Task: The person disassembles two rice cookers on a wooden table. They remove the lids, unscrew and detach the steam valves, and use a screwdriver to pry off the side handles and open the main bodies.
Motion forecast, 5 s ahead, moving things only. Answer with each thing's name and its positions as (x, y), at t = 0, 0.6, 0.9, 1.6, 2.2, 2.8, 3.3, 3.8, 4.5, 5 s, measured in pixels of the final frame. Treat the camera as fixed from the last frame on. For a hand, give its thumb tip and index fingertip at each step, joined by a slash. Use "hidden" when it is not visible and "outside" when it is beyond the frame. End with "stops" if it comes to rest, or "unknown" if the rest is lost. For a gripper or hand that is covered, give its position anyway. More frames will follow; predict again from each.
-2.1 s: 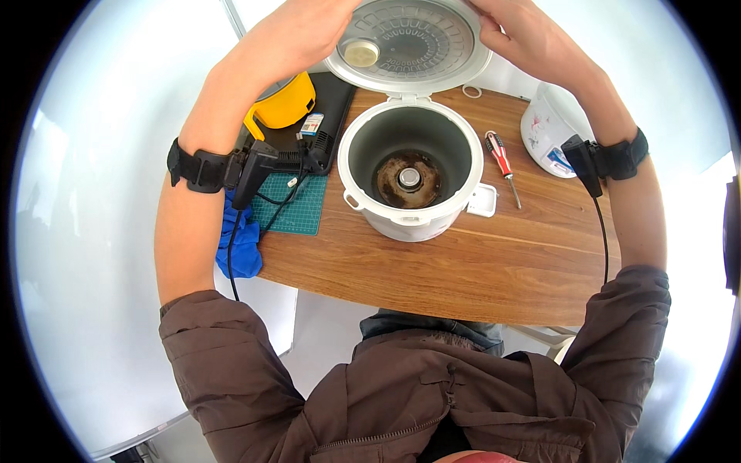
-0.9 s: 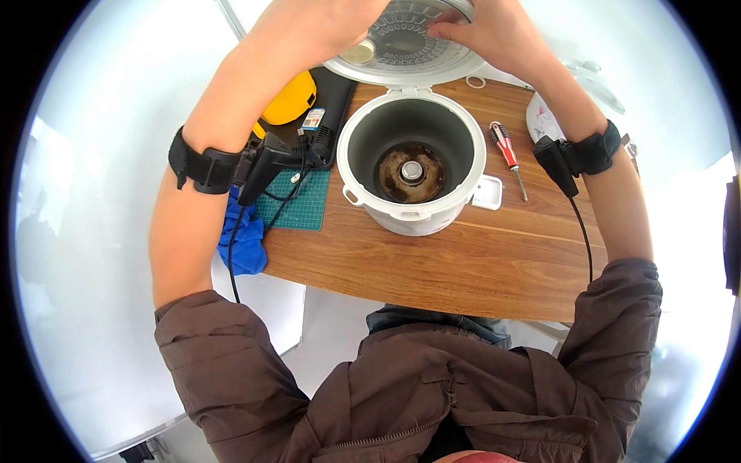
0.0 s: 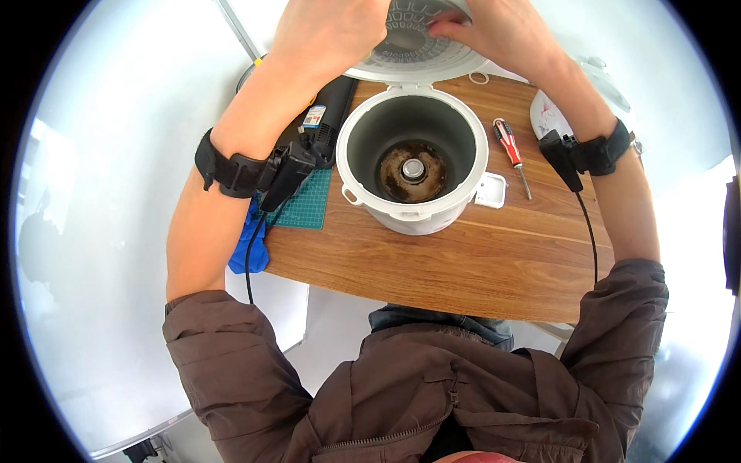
white rice cooker with open hinged lid: (412, 148) (410, 147) (412, 145) (413, 143) (392, 134) (381, 125) (381, 127) (384, 130) (389, 129) (386, 122)
red and white screwdriver: (512, 150) (512, 150) (512, 150) (522, 132) (545, 65) (455, 37) (447, 2) outside outside outside
right hand: (444, 27)/outside (441, 23)/outside (508, 65)/(514, 55) (516, 124)/(518, 96) (619, 313)/(572, 173) (376, 163)/(399, 119) (380, 97)/(411, 58) unknown

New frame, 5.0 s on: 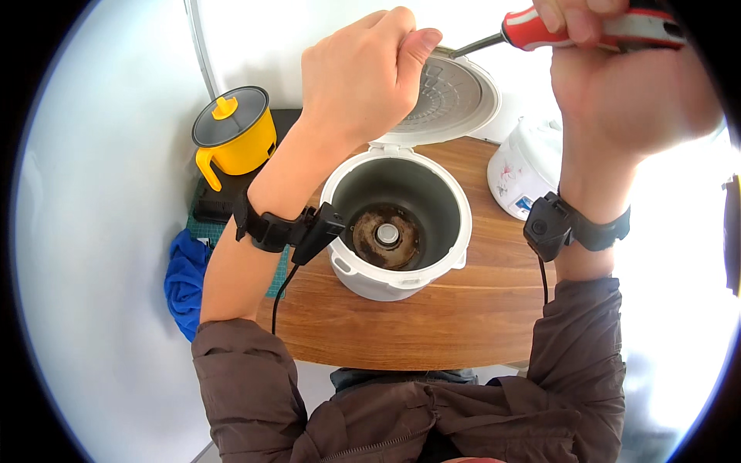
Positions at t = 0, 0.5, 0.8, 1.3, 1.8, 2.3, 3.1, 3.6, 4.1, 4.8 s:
white rice cooker with open hinged lid: (396, 210) (412, 248) (411, 239) (430, 232) (418, 229) (403, 227) (400, 230) (400, 231) (403, 231) (406, 233)
red and white screwdriver: (556, 29) (409, 149) (374, 106) outside (588, 166) (558, 137) (533, 105) (552, 76) (562, 66) (489, 63)
left hand: (435, 33)/(401, 51) (441, 34)/(403, 50) (437, 61)/(420, 68) (435, 60)/(412, 76) (439, 44)/(413, 58) (439, 37)/(438, 48) (450, 31)/(425, 57) (448, 32)/(433, 54) (450, 34)/(436, 58) (464, 61)/(457, 58)

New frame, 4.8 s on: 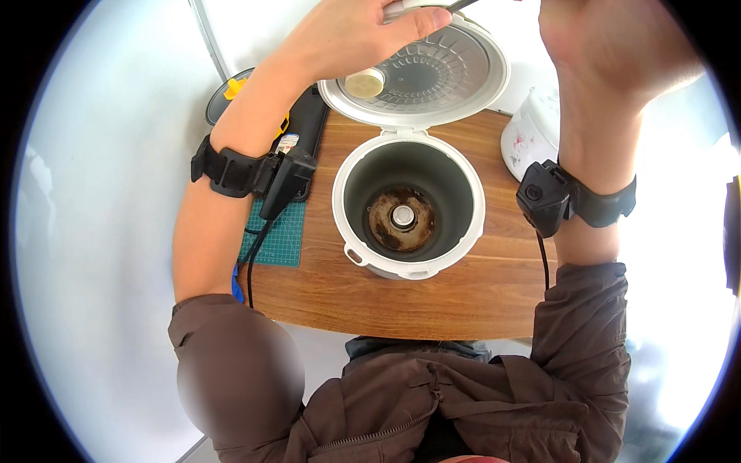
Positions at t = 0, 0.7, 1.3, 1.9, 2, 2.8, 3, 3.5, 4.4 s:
white rice cooker with open hinged lid: (408, 194) (413, 196) (420, 216) (425, 194) (430, 195) (413, 193) (409, 193) stops
red and white screwdriver: (465, 3) (482, 14) (454, 15) (509, 35) (518, 39) (578, 75) (552, 55) (495, 41) (505, 19)
left hand: (450, 13)/(447, 15) (445, 12)/(429, 32) (433, 3)/(441, 19) (432, 29)/(423, 28) (453, 33)/(441, 33) outside/(438, 14) outside/(422, 5) outside/(428, 9) outside/(436, 13)

